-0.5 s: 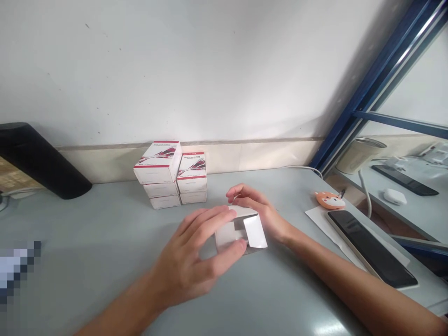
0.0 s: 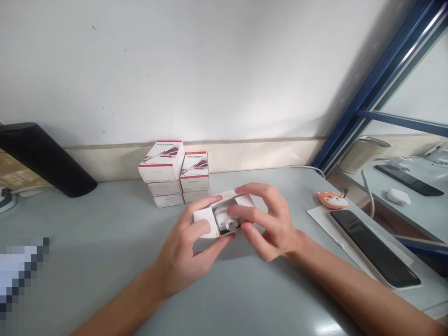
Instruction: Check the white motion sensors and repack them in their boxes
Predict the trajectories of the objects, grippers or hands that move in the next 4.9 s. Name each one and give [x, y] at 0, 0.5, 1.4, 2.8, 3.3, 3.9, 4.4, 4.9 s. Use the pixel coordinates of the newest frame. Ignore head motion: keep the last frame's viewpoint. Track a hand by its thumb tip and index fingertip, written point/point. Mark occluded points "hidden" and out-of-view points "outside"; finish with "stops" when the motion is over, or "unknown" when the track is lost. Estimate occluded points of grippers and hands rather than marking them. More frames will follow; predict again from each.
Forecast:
white and red cardboard box: [224, 216] [222, 213] [219, 205] [217, 201] [213, 201] [211, 202] [223, 203] [224, 200]
small white mounting bracket: [230, 224] [230, 218] [266, 181] hidden [245, 197] stops
white motion sensor: [222, 217] [223, 212] [217, 204] [217, 199] [213, 200] [210, 192] hidden hidden
left hand: [223, 232]/[212, 243] [218, 224]/[210, 241] [210, 219]/[214, 225] [212, 213]/[217, 216] [211, 216]/[209, 208] [209, 214]/[201, 183] [219, 221]/[216, 196] [213, 215]/[216, 193]
right hand: [250, 221]/[235, 215] [247, 205]/[237, 203] [276, 181]/[272, 178] [249, 198]/[240, 199] [254, 186]/[257, 186] [252, 185]/[250, 185] [250, 195]/[242, 196] [258, 189]/[247, 189]

